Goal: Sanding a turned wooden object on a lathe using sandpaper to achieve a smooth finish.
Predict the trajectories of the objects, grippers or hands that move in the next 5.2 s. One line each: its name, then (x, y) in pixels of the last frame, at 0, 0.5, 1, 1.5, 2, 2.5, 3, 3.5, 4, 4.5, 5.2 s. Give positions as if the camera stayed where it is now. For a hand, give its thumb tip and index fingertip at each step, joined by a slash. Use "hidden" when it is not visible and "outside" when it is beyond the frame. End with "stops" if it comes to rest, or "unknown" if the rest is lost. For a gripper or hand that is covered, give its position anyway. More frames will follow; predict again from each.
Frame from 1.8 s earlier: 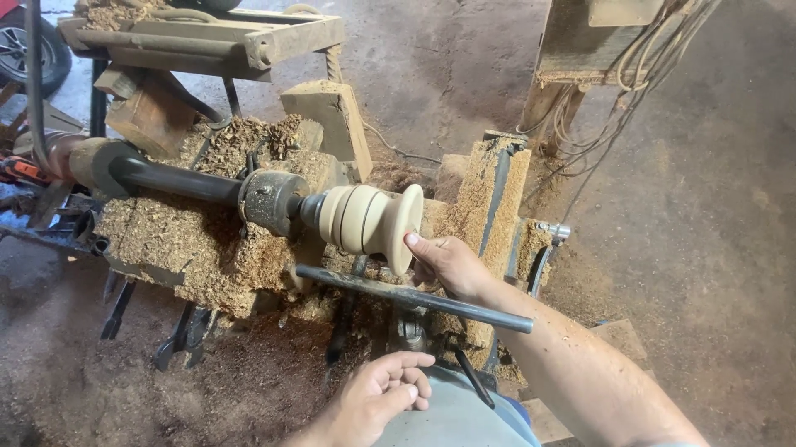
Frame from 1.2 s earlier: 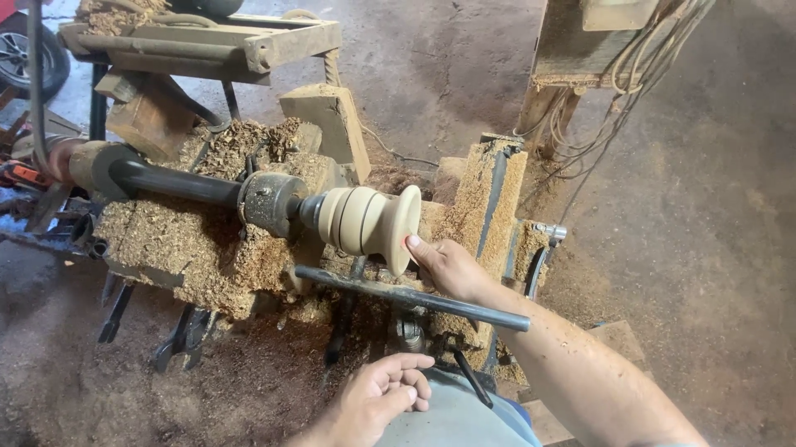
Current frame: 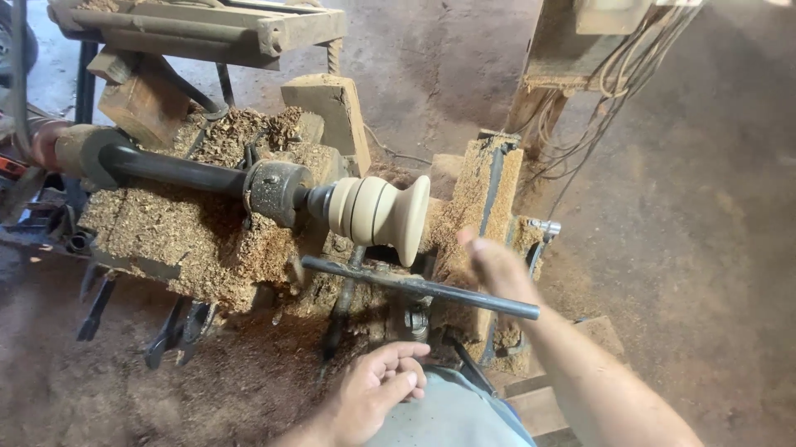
reddish sandpaper strip: (466, 236) (441, 248) (408, 264) (402, 258) (389, 249) (408, 259) (410, 253) (393, 260) (397, 244) (412, 228) (406, 229)
left hand: (413, 378)/(428, 352) (413, 320)/(413, 315) (403, 286)/(394, 284) (385, 273)/(380, 280) (367, 255)/(366, 258) (403, 274)/(381, 292) (402, 273)/(386, 294) (380, 267)/(367, 267) (389, 242)/(373, 223) (407, 218)/(396, 208) (398, 218)/(389, 214)
right hand: (465, 232)/(471, 270) (408, 338)/(439, 312) (418, 262)/(427, 249) (414, 255)/(432, 240) (411, 260)/(430, 254) (421, 249)/(442, 243) (419, 247)/(446, 246) (410, 259)/(440, 256) (416, 247)/(441, 247) (425, 233)/(445, 244) (419, 237)/(440, 246)

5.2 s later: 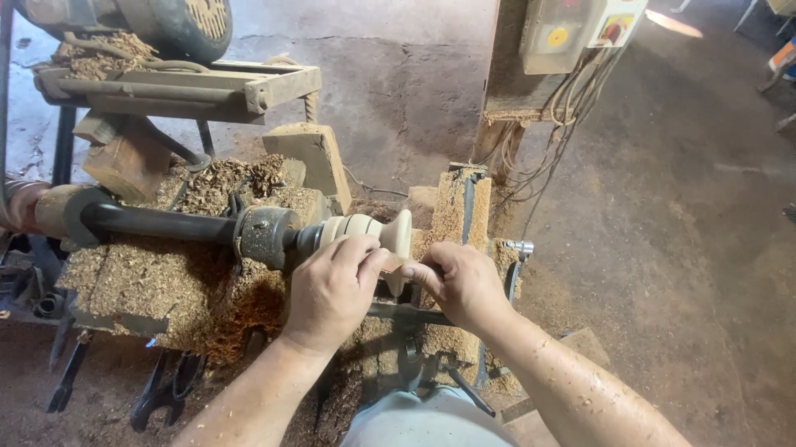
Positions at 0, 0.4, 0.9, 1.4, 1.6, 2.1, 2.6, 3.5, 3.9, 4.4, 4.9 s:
reddish sandpaper strip: (393, 262) (383, 259) (404, 262) (410, 270) (392, 264) (387, 261) (395, 269) (405, 280) (408, 278) (407, 278) (514, 254)
left hand: (385, 252)/(377, 249) (376, 246)/(365, 243) (403, 251)/(394, 251) (403, 265)/(399, 279) (388, 249)/(382, 258) (381, 246)/(374, 246) (396, 275)/(389, 258) (402, 310)/(405, 321) (399, 312)/(405, 318) (394, 313)/(393, 333) (388, 350)/(400, 324)
right hand: (405, 268)/(426, 274) (396, 269)/(417, 275) (409, 263)/(428, 276) (408, 268)/(425, 280) (400, 265)/(420, 280) (397, 269)/(415, 282) (453, 261)/(443, 250) (410, 296)/(406, 282) (409, 296)/(408, 277) (412, 297)/(407, 280) (503, 252)/(532, 200)

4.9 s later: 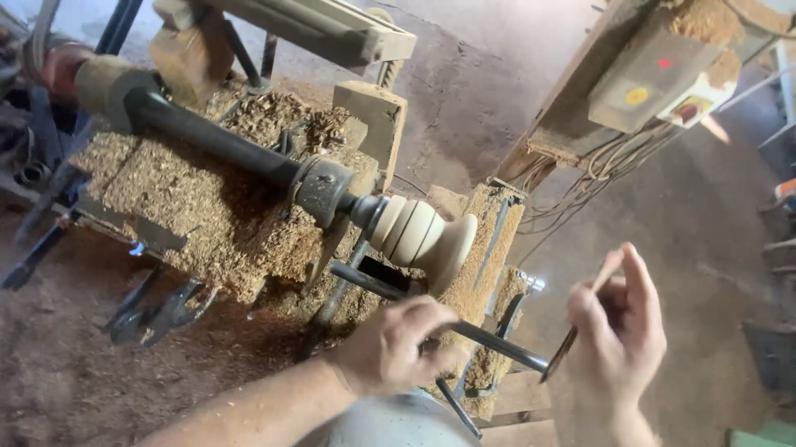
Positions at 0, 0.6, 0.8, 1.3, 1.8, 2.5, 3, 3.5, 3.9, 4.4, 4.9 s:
reddish sandpaper strip: (590, 298) (444, 306) (445, 280) (442, 246) (437, 232) (432, 236) (425, 250) (430, 239) (425, 249) stops
left hand: (458, 356)/(457, 329) (411, 336)/(424, 322) (436, 340)/(428, 279) (415, 312)/(428, 254) (409, 304)/(425, 246) (406, 305)/(422, 248) (397, 292)/(424, 243) (402, 297)/(423, 237) (400, 295)/(424, 249) stops
right hand: (579, 292)/(628, 253) (471, 284)/(478, 260) (451, 277)/(463, 250) (436, 258)/(475, 212) (437, 246)/(444, 197) (429, 239)/(433, 202) (427, 251)/(436, 238) (429, 253)/(434, 237) (428, 256)/(433, 244) stops

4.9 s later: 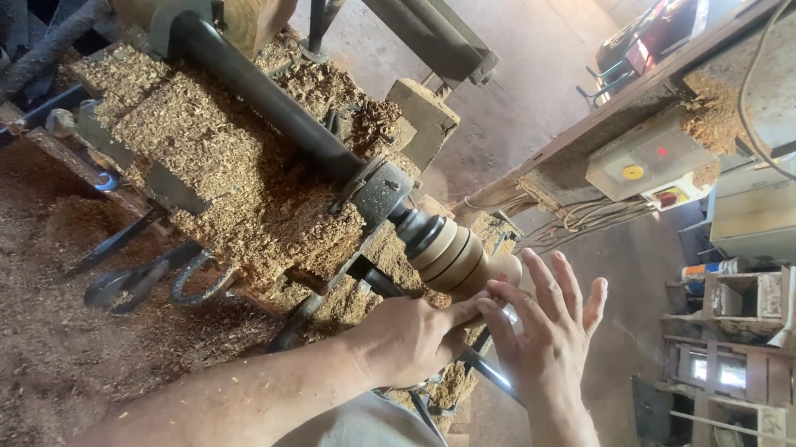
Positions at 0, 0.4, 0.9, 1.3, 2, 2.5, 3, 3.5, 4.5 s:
reddish sandpaper strip: (493, 291) (492, 287) (503, 340) (524, 372) (517, 273) (505, 276) (507, 276) (516, 272) (487, 277)
left hand: (461, 338)/(494, 291) (466, 335)/(489, 292) (455, 374)/(492, 347) (503, 415)/(529, 376) (494, 310)/(519, 274) (474, 310)/(503, 276) (474, 309)/(511, 270) (493, 301)/(519, 260) (454, 324)/(475, 297)
right hand: (485, 302)/(493, 286) (485, 302)/(492, 281) (506, 390)/(499, 370) (519, 378)/(506, 374) (529, 372)/(540, 348) (530, 372)/(535, 342) (529, 369)/(529, 338) (542, 368)/(533, 343) (491, 263)/(501, 257)

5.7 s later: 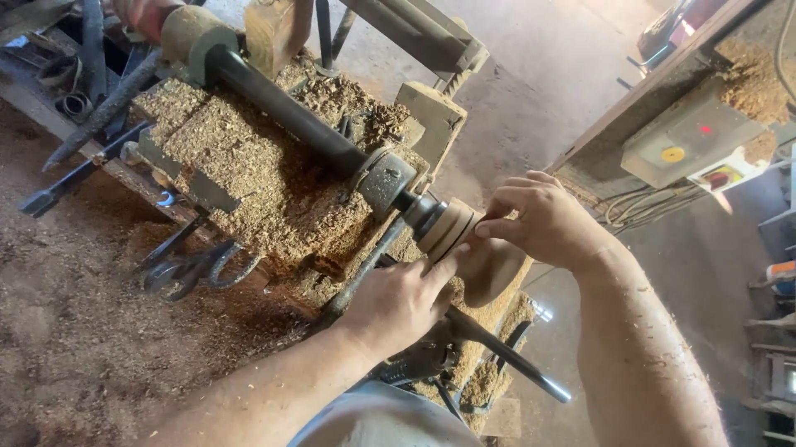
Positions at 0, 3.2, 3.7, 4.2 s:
reddish sandpaper strip: (473, 241) hidden (486, 276) (501, 265)

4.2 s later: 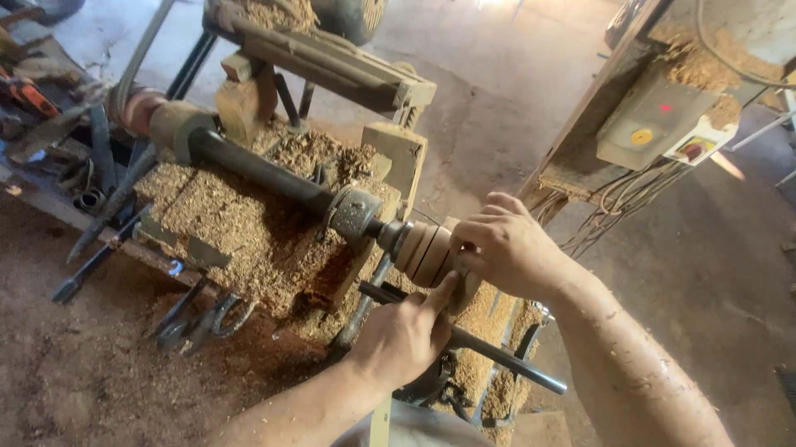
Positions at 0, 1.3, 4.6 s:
reddish sandpaper strip: (459, 276) (458, 256) hidden
left hand: (449, 319)/(454, 271) (430, 306)/(454, 261) (418, 317)/(439, 263)
right hand: (449, 256)/(461, 258) (453, 253)/(469, 247) (450, 297)/(442, 264)

